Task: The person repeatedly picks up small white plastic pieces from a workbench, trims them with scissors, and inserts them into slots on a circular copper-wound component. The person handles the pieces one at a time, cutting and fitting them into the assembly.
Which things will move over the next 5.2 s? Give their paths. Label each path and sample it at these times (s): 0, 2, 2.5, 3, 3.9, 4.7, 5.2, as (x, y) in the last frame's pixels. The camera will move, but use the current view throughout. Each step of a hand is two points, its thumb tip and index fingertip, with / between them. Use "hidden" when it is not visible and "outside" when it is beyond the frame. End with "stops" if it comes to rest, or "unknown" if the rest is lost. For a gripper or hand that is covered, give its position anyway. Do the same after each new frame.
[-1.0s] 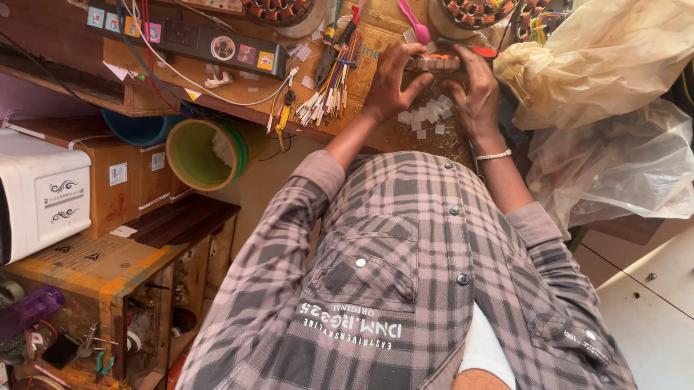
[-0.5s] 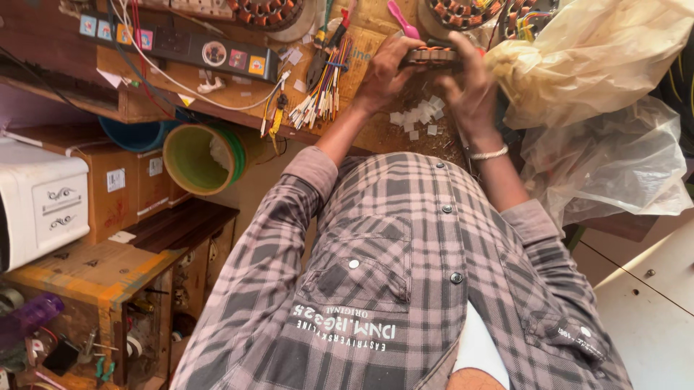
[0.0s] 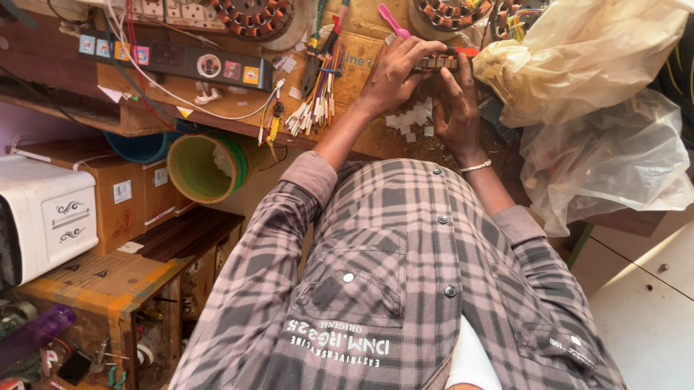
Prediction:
circular copper-wound stator: (434, 63) hidden hidden hidden hidden hidden (422, 49)
metal scissors: hidden (456, 139) (462, 147) (462, 147) (469, 166) (477, 171) (473, 167)
small white plastic piece: (391, 121) (391, 121) (391, 121) (391, 121) (380, 115) (371, 147) (360, 142)
right hand: (437, 99)/(445, 67) (463, 163)/(453, 150) (481, 172)/(482, 163) (470, 173)/(481, 160) (467, 202)/(493, 172) (470, 197)/(498, 170) (471, 193)/(500, 168)

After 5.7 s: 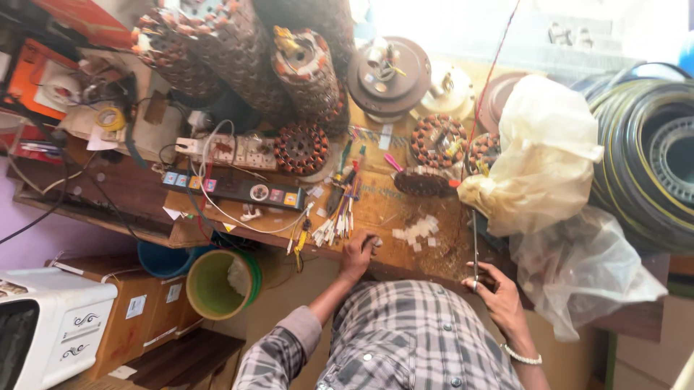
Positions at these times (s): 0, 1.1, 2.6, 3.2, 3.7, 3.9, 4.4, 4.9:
metal scissors: (475, 255) (460, 210) (433, 223) (442, 219) (450, 213) (441, 219) (437, 225) (435, 224)
small white plastic piece: (375, 242) (413, 190) (419, 185) (410, 176) (418, 185) stops
left hand: (375, 239)/(378, 237) (406, 190)/(407, 181) (415, 180)/(417, 179) (406, 176)/(409, 174) (412, 183)/(417, 177) (420, 182)/(424, 182) stops
right hand: (474, 283)/(473, 267) (458, 245)/(459, 231) (435, 263)/(429, 259) (438, 260)/(436, 256) (437, 256)/(434, 245) (434, 262)/(427, 247) (436, 270)/(431, 260) (437, 269)/(433, 263)

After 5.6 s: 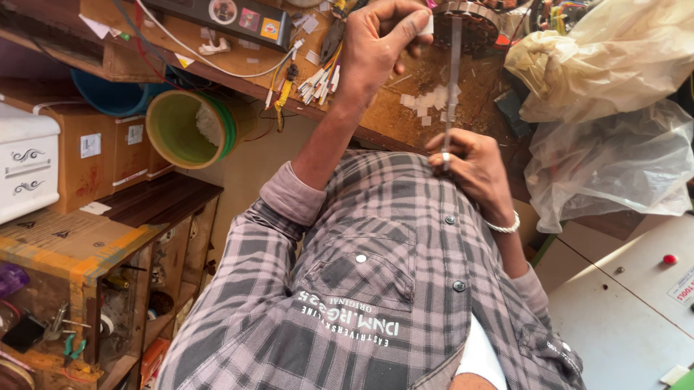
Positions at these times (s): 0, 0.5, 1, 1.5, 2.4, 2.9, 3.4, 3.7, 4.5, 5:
metal scissors: (452, 97) (493, 137) (491, 158) stops
small white plastic piece: (427, 25) (435, 71) (469, 90) (466, 95) (477, 85) (485, 89) (481, 84) (478, 88) (469, 99) (479, 90)
left hand: (421, 17)/(427, 16) (430, 63)/(431, 61) (464, 91)/(463, 90) (458, 95)/(458, 98) (470, 85)/(470, 80) (479, 90)/(478, 80) (473, 93)/(474, 80) (467, 91)/(470, 91) (463, 96)/(459, 92) (471, 94)/(470, 88)
right hand: (436, 160)/(435, 150) (488, 164)/(501, 150) (469, 94)/(474, 83) (471, 95)/(477, 94) (482, 84)/(483, 86) (488, 86)/(496, 83) (481, 86)/(486, 85) (474, 96)/(482, 95) (472, 97)/(474, 93) (477, 92)/(481, 90)

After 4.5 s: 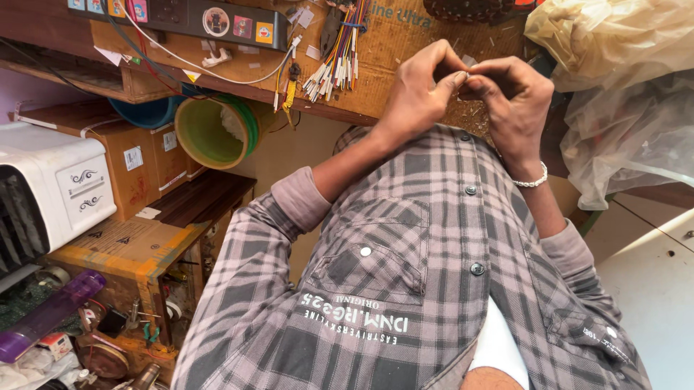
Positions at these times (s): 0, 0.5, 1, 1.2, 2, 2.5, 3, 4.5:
circular copper-wound stator: (466, 8) (466, 8) (466, 8) (466, 8) outside outside stops
small white plastic piece: (467, 76) (475, 66) (471, 84) (473, 93) outside (476, 6) (472, 4) outside
left hand: (461, 73)/(456, 70) (467, 72)/(464, 66) (468, 95)/(471, 75) (468, 98)/(469, 83) (465, 9)/outside (459, 16)/outside (459, 10)/(458, 0) (472, 11)/outside
right hand: (469, 74)/(472, 69) (474, 68)/(479, 65) (479, 81)/(480, 82) (481, 92)/(482, 90) outside (484, 7)/(486, 7) (485, 7)/(483, 2) (493, 3)/outside

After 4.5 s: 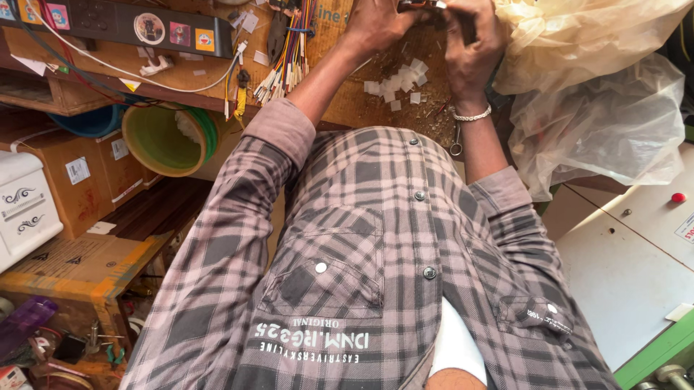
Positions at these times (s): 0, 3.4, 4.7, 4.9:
circular copper-wound stator: (421, 8) (416, 11) (394, 27) (398, 25)
small white plastic piece: (440, 5) (415, 9) (403, 29) (405, 27)
left hand: (426, 15)/(421, 2) (425, 7)/outside unknown
right hand: (444, 10)/(451, 7) (427, 19)/(420, 14) (403, 33)/(415, 1) (402, 31)/outside

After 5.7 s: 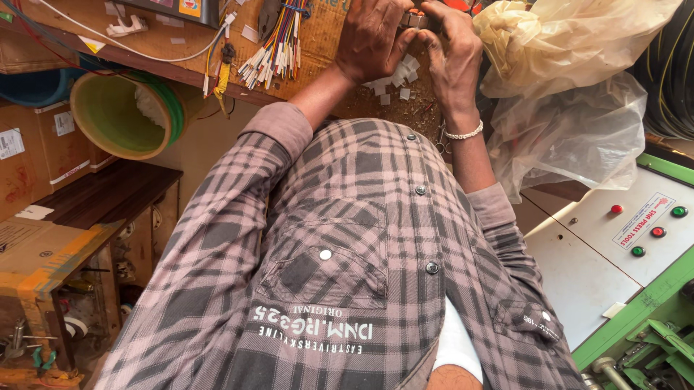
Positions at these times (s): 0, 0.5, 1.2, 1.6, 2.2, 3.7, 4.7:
circular copper-wound stator: (413, 22) (418, 14) (422, 6) (429, 0) outside hidden hidden
metal scissors: (442, 133) hidden hidden hidden hidden (455, 114) (455, 123)
small white plastic piece: (363, 79) (363, 79) (363, 79) (363, 79) (363, 79) (363, 79) (332, 90)
left hand: (414, 29)/(409, 3) (417, 21)/outside (409, 18)/outside (423, 15)/outside (418, 12)/outside (367, 60)/(357, 55) (326, 123)/(331, 92)
right hand: (417, 28)/(430, 4) (416, 24)/outside (426, 34)/(448, 3) (427, 39)/(439, 7) (434, 40)/(443, 2) (455, 139)/(465, 130) (447, 158)/(467, 137)

